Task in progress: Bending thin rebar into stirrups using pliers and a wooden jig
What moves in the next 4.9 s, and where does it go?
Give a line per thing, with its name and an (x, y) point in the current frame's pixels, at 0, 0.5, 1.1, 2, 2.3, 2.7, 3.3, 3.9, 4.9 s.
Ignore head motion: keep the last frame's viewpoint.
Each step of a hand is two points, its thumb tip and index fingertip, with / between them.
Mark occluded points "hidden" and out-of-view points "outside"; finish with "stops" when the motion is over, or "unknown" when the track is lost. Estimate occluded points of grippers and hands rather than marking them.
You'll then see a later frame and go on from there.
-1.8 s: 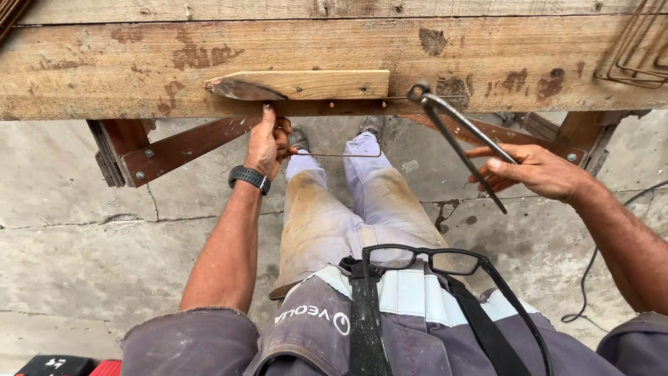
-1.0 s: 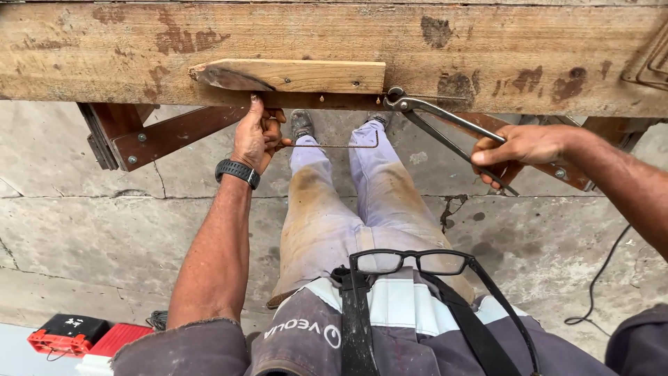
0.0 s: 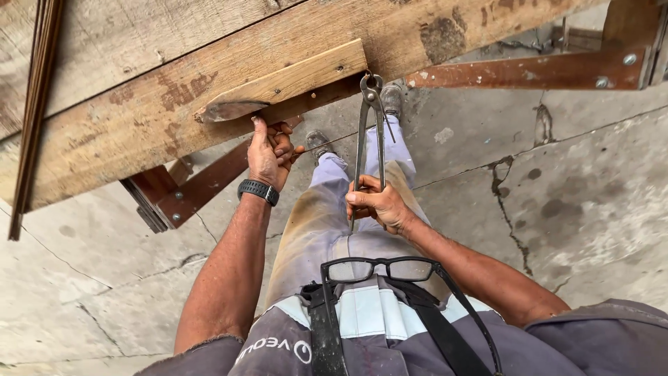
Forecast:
long steel pincer pliers: (369, 141) (359, 142) (361, 142) (411, 74) (411, 58) (353, 40) (352, 25) (375, 13) (445, 77)
thin rusty rebar piece: (329, 117) (322, 117) (325, 115) (321, 113) (318, 154) (359, 139) (353, 137) stops
left hand: (256, 118)/(288, 130) (255, 118)/(287, 130) (254, 119)/(287, 131) (261, 130)/(269, 129) (262, 174)/(269, 156) (326, 109)/(340, 117) (312, 105)/(327, 112) (313, 102)/(332, 112) (310, 105)/(332, 119)
right hand: (345, 197)/(349, 192) (331, 193)/(335, 189) (335, 192)/(335, 186) (388, 120)/(390, 122) (391, 128)/(396, 122) (387, 76)/(392, 81) (371, 69)/(378, 56) (388, 56)/(411, 51) (462, 79)/(462, 101)

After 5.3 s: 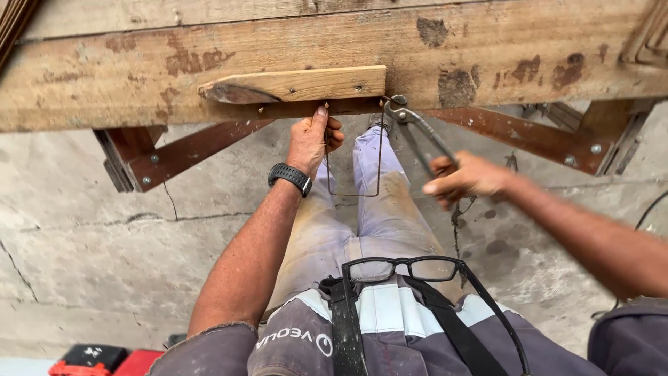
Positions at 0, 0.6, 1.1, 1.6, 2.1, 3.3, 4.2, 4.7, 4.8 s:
long steel pincer pliers: (423, 141) (354, 151) (401, 186) (412, 192) (429, 197) (536, 192) (597, 202) (573, 271) (550, 274)
thin rusty rebar piece: (354, 146) (358, 150) (358, 142) (363, 156) (381, 160) (502, 174) (554, 169) outside outside
left hand: (323, 106)/(340, 124) (329, 105)/(345, 127) (344, 188)/(344, 177) (346, 211)/(344, 202) (353, 191)/(347, 190) (451, 204)/(441, 194) (490, 222)/(485, 212) outside outside/(649, 56)
right hand: (427, 191)/(430, 181) (316, 168)/(324, 168) (387, 198)/(382, 195) (408, 203)/(406, 211) (424, 207)/(419, 215) (519, 202)/(502, 195) (573, 199)/(563, 200) (552, 272)/(541, 268) (529, 277)/(520, 274)

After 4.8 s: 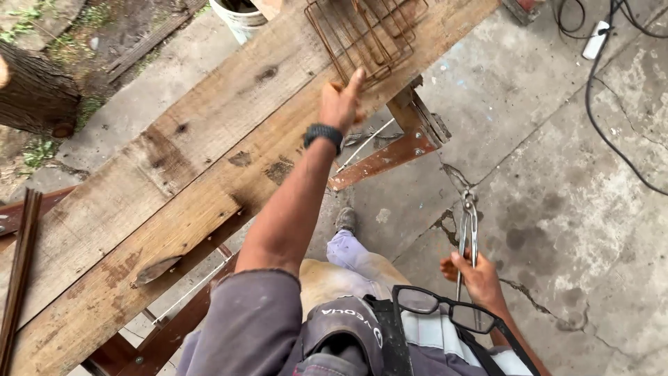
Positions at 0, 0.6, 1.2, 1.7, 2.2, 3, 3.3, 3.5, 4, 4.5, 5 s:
long steel pincer pliers: (468, 240) hidden hidden (406, 251) (399, 286) (390, 296) (355, 237) (338, 210) (308, 185) (312, 198) (270, 240)
thin rusty rebar piece: hidden hidden hidden hidden (143, 285) (148, 281) (148, 277) (154, 275) (166, 273) (149, 270) (157, 274)
left hand: (362, 75)/(347, 93) (88, 237)/(92, 229) (53, 291)/(52, 289) (2, 318)/(0, 312) (156, 277)/(151, 277) (168, 271)/(155, 274) (167, 270)/(146, 273) (163, 268)/(139, 275) (165, 276)/(143, 282) (162, 275)/(141, 280) (160, 276)/(144, 278)

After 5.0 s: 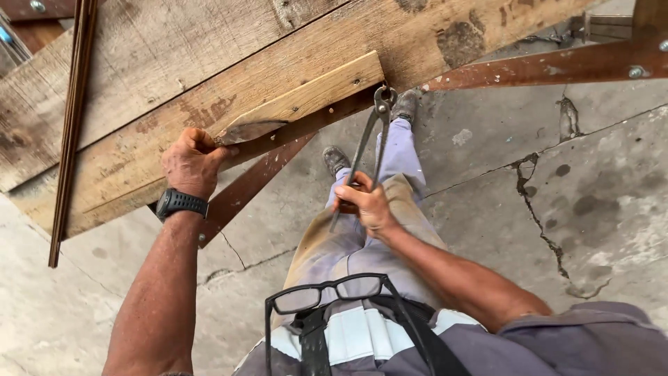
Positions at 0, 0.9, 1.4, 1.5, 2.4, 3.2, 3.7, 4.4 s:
long steel pincer pliers: (368, 146) (408, 167) (412, 164) (388, 148) (473, 8) outside (485, 89) (467, 85)
thin rusty rebar piece: (230, 148) (221, 147) (258, 113) (305, 93) (404, 88) (446, 57) (454, 51) (437, 61)
left hand: (228, 149)/(211, 147) (233, 151)/(214, 148) (258, 155)/(265, 156) (304, 158)/(310, 155) (256, 148)/(270, 144) (276, 137)/(297, 146) (274, 138)/(292, 148) (273, 141)/(293, 151)
right hand: (335, 189)/(342, 185) (398, 193)/(380, 177) (384, 210)/(387, 201) (363, 196)/(363, 186) (506, 58)/(525, 51) (486, 40)/(516, 38) (509, 104)/(485, 108) (501, 90)/(490, 108)

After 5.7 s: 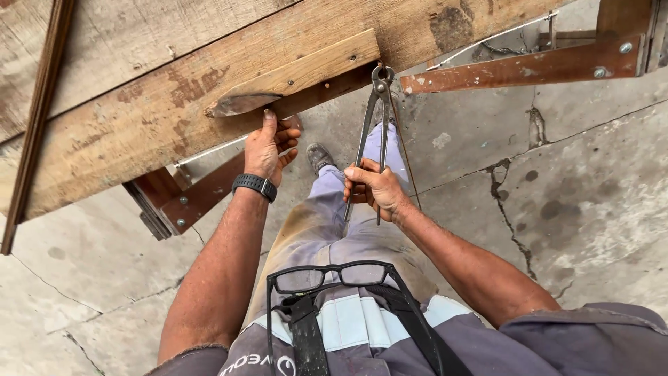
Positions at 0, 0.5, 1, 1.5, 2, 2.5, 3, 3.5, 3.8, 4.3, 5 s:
long steel pincer pliers: (373, 136) (362, 130) (371, 141) (426, 132) (441, 137) (455, 117) (422, 35) outside outside outside (461, 65)
thin rusty rebar piece: (394, 110) (389, 114) (392, 119) (396, 117) (397, 116) (405, 110) (349, 79) (393, 50) (398, 51) stops
left hand: (267, 110)/(287, 123) (267, 109)/(288, 123) (267, 110)/(288, 125) (267, 110)/(288, 124) (269, 115)/(285, 126) (272, 117)/(279, 126) (302, 155)/(316, 141) (327, 114)/(341, 134) (334, 108)/(347, 126) (323, 89)/(347, 102) (322, 88)/(346, 101)
right hand: (344, 170)/(348, 171) (329, 164)/(333, 165) (362, 171)/(348, 166) (410, 161)/(414, 164) (414, 165)/(415, 169) (436, 159)/(440, 156) (442, 87)/(462, 81) (431, 36)/(443, 22) (435, 38)/(456, 26) (453, 24)/(472, 24) (491, 68)/(469, 81)

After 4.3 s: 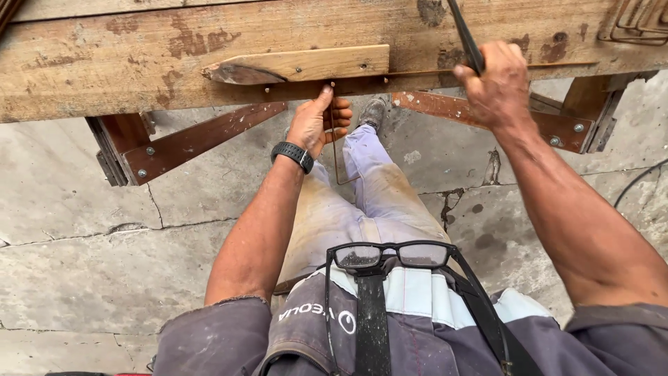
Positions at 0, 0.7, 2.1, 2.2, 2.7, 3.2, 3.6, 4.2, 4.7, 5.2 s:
long steel pincer pliers: (467, 40) (456, 105) (371, 143) (367, 138) (354, 136) (393, 148) (406, 150) (435, 142) (426, 105) (427, 25)
thin rusty rebar piece: (407, 73) (408, 74) (393, 103) (392, 106) (383, 115) (388, 101) (389, 107) (394, 102) (329, 105) (327, 106)
left hand: (328, 87)/(346, 106) (327, 85)/(345, 104) (333, 84)/(347, 108) (332, 83)/(346, 109) (332, 84)/(342, 115) (333, 85)/(340, 118) (335, 87)/(344, 130) (345, 98)/(350, 118) (242, 85)/(257, 90) (263, 98)/(279, 129)
right hand: (458, 67)/(474, 73) (480, 118)/(458, 121) (339, 189)/(339, 189) (331, 186)/(331, 185) (311, 173)/(312, 172) (358, 195)/(346, 181) (383, 180)/(384, 182) (409, 187)/(409, 183) (441, 170)/(437, 166) (439, 76)/(445, 68)

